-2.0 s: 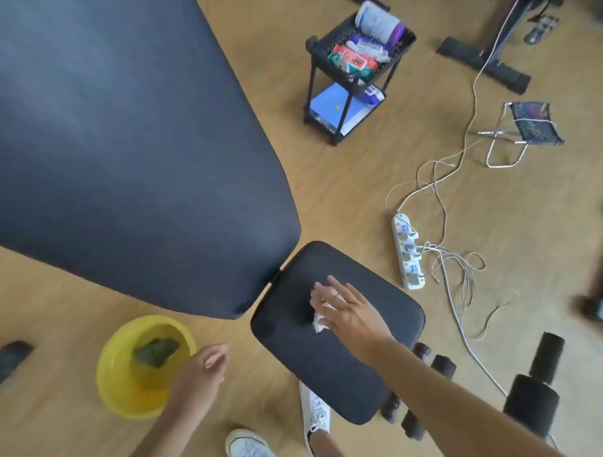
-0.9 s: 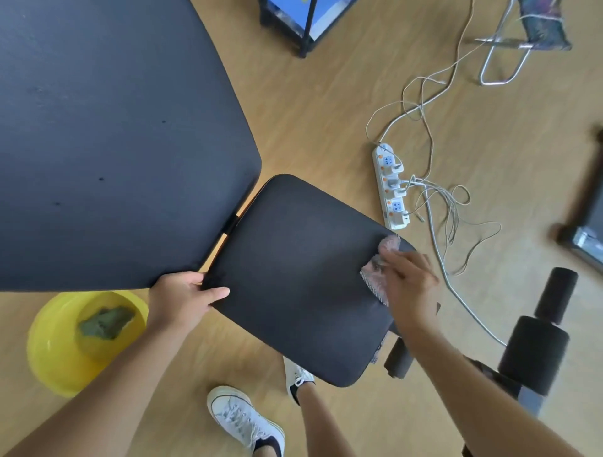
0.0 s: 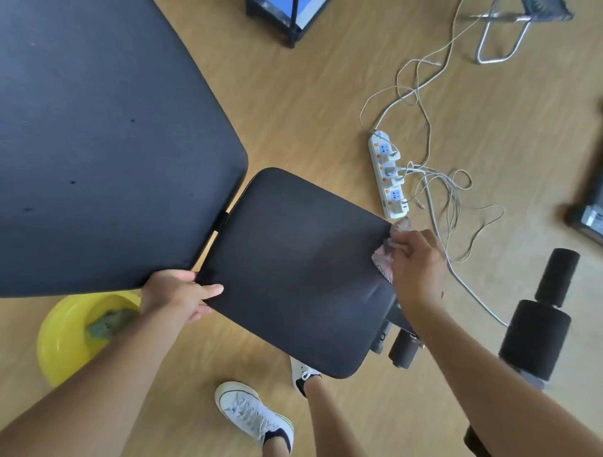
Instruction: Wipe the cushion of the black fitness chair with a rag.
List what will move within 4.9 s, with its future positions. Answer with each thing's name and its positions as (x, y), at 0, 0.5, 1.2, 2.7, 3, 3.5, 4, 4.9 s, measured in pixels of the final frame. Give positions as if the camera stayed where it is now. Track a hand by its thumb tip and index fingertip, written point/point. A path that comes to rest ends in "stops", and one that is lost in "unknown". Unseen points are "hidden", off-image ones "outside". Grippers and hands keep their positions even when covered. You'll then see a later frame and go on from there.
pink rag with gray trim: (391, 251) (302, 228) (221, 306) (211, 238) (260, 198) (303, 185) (311, 193) (310, 199)
left hand: (224, 289)/(196, 273) (223, 289)/(197, 275) (206, 323)/(204, 276) (229, 298)/(201, 289) (229, 291)/(204, 295) (227, 292)/(206, 295) (230, 292)/(204, 296) (230, 294)/(197, 299)
right hand: (402, 252)/(391, 239) (307, 232)/(303, 221) (225, 298)/(220, 296) (215, 243)/(209, 230) (262, 185)/(256, 188) (297, 165)/(309, 181) (304, 182)/(308, 183) (295, 185)/(305, 184)

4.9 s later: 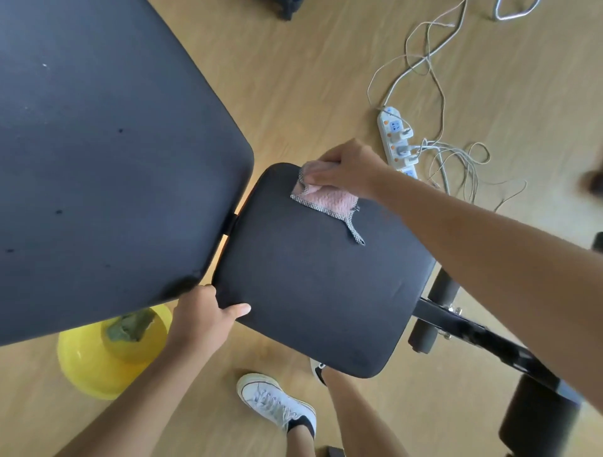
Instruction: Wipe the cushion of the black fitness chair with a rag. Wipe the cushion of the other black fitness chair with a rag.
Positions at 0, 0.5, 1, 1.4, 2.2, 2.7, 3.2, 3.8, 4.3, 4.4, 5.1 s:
pink rag with gray trim: (324, 194) (406, 310) (380, 361) (370, 357) (269, 325) (234, 394) outside outside outside outside outside
left hand: (247, 302)/(213, 312) (245, 305)/(204, 319) (244, 304)/(206, 313) (247, 302)/(203, 310) (243, 302)/(209, 316) (205, 337)/(210, 327) outside outside outside outside outside
right hand: (307, 179)/(318, 177) (408, 297)/(407, 308) (384, 346)/(380, 365) (369, 353)/(377, 352) (280, 330)/(263, 342) (251, 376)/(254, 420) outside outside outside outside outside

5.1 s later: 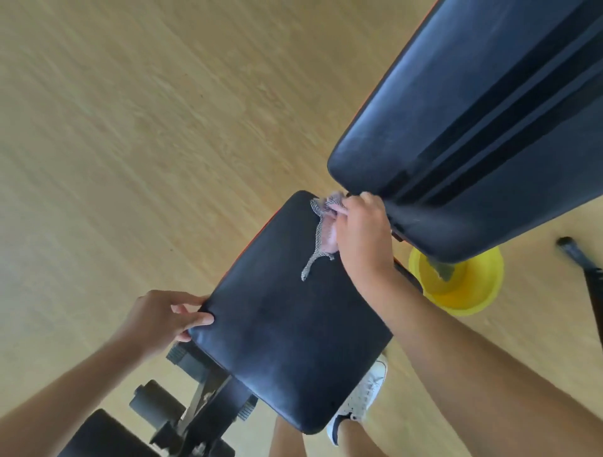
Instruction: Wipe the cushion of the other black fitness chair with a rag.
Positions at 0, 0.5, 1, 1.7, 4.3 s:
pink rag with gray trim: (328, 226) (294, 211) (368, 270) (261, 347) outside
right hand: (353, 214)/(345, 203) (315, 199)/(310, 183) (370, 270)/(377, 258) (278, 360)/(267, 335) outside

